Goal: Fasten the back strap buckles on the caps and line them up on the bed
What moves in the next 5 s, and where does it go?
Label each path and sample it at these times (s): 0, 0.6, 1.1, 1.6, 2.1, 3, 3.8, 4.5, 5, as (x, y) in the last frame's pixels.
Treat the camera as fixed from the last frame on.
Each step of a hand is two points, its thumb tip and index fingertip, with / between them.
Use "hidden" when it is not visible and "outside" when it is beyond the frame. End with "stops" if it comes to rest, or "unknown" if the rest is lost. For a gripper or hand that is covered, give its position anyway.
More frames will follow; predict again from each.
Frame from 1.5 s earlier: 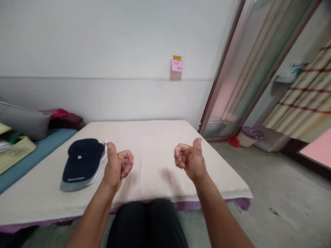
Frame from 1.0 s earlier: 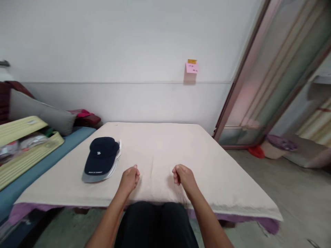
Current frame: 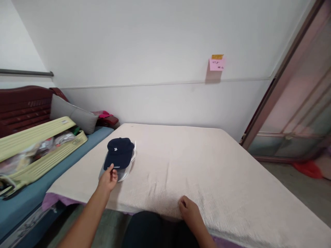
navy baseball cap: (119, 152) (181, 168) (180, 179) (171, 171) (162, 172) (174, 183) (178, 184) stops
left hand: (115, 164)/(111, 168) (173, 192)/(171, 193) (165, 164)/(169, 164) (155, 157)/(158, 159) (152, 158)/(154, 163) (166, 166)/(166, 161) (174, 168)/(172, 164) (169, 163)/(170, 165) (177, 170)/(179, 175)
right hand: (181, 202)/(182, 208) (195, 162)/(189, 159) (189, 176)/(186, 170) (185, 172)/(181, 168) (172, 183)/(164, 191) (187, 168)/(187, 168) (192, 163)/(192, 164) (184, 165)/(183, 166) (178, 166)/(178, 170)

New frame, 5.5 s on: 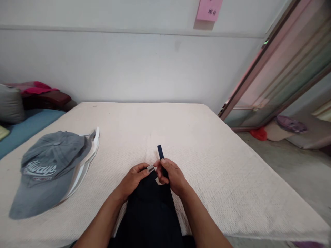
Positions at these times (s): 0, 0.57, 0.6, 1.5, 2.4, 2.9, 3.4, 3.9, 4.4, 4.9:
navy baseball cap: (150, 212) (149, 212) (149, 212) (149, 215) (149, 217) stops
left hand: (151, 170)/(153, 170) (148, 167)/(150, 168) (148, 167)/(150, 168) (150, 172)/(151, 173) (152, 175)/(154, 175) (151, 174)/(151, 172) (153, 177)/(154, 177) (154, 178)/(154, 179) (155, 177)/(155, 181) (152, 176)/(154, 175)
right hand: (163, 159)/(156, 166) (163, 163)/(160, 174) (161, 165)/(159, 175) (159, 174)/(157, 180) (160, 173)/(159, 176) (158, 175)/(160, 180) (158, 179)/(161, 183) (159, 178)/(161, 182) (159, 177)/(161, 179) (160, 171)/(155, 172)

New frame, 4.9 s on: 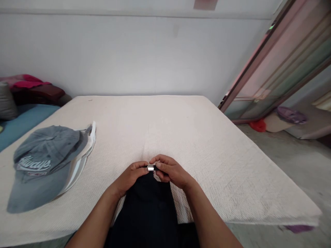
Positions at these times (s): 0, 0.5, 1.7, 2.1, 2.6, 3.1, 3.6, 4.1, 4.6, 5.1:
left hand: (150, 169)/(152, 167) (151, 165)/(148, 165) (152, 169)/(147, 170) (153, 171)/(149, 167) (152, 169)/(152, 168) (151, 170)/(151, 168) (154, 173)/(151, 175) (155, 174)/(153, 179) (148, 164)/(153, 173) (147, 166)/(150, 174)
right hand: (157, 163)/(152, 165) (155, 163)/(149, 163) (158, 162)/(162, 169) (156, 163)/(160, 170) (156, 163)/(158, 170) (159, 164)/(161, 169) (155, 168)/(158, 171) (154, 168)/(155, 168) (153, 174)/(152, 169) (154, 174)/(153, 171)

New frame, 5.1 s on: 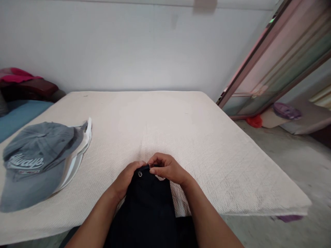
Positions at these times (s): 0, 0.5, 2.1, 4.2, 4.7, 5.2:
navy baseball cap: (147, 207) (146, 208) (158, 182) (213, 113) stops
gray cap with white lettering: (36, 162) (36, 162) (36, 162) (36, 162) (30, 164) (21, 162)
left hand: (144, 162)/(147, 170) (151, 170)/(152, 171) (138, 162)/(140, 166) (98, 157)/(93, 156) (64, 178)/(61, 178) (44, 182)/(48, 179)
right hand: (151, 170)/(150, 167) (150, 172)/(149, 168) (177, 141)/(172, 144) unknown

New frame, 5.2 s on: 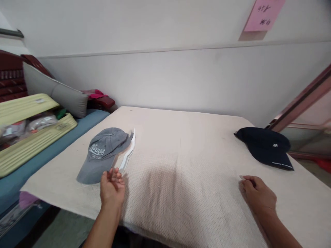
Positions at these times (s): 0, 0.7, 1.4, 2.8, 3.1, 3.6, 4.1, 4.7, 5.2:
gray cap with white lettering: (102, 153) (108, 143) (198, 185) (192, 212) (194, 215) (191, 216) (191, 217) stops
left hand: (109, 172)/(113, 170) (130, 157)/(129, 157) (175, 183)/(172, 178) (178, 175)/(179, 173) (183, 175)/(182, 176) (182, 177)/(181, 177) (183, 177)/(184, 178) stops
right hand: (245, 180)/(243, 179) (230, 171)/(225, 172) (217, 170)/(212, 165) (211, 171)/(208, 168) (196, 174)/(190, 176) (193, 173)/(190, 184) (189, 177)/(189, 183) (190, 176)/(189, 183) (189, 174)/(187, 180)

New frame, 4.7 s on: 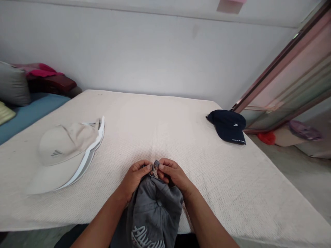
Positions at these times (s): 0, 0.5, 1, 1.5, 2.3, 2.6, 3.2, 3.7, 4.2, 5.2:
gray cap with white lettering: (156, 211) (155, 212) (154, 212) (154, 212) (154, 213) (155, 214) (154, 214) (154, 216) stops
left hand: (153, 165)/(153, 169) (154, 167)/(153, 169) (152, 165)/(153, 168) (152, 166)/(151, 170) (153, 166)/(153, 170) (152, 167)/(153, 168) (153, 168)/(154, 165) (154, 169)/(154, 169) (154, 170)/(153, 171) (155, 173)/(153, 173)
right hand: (159, 164)/(159, 170) (158, 163)/(157, 168) (156, 167)/(154, 176) (157, 164)/(156, 173) (156, 166)/(157, 174) (155, 168)/(155, 177) (156, 172)/(151, 160) (156, 170)/(152, 165) (155, 174)/(155, 171) (158, 169)/(160, 168)

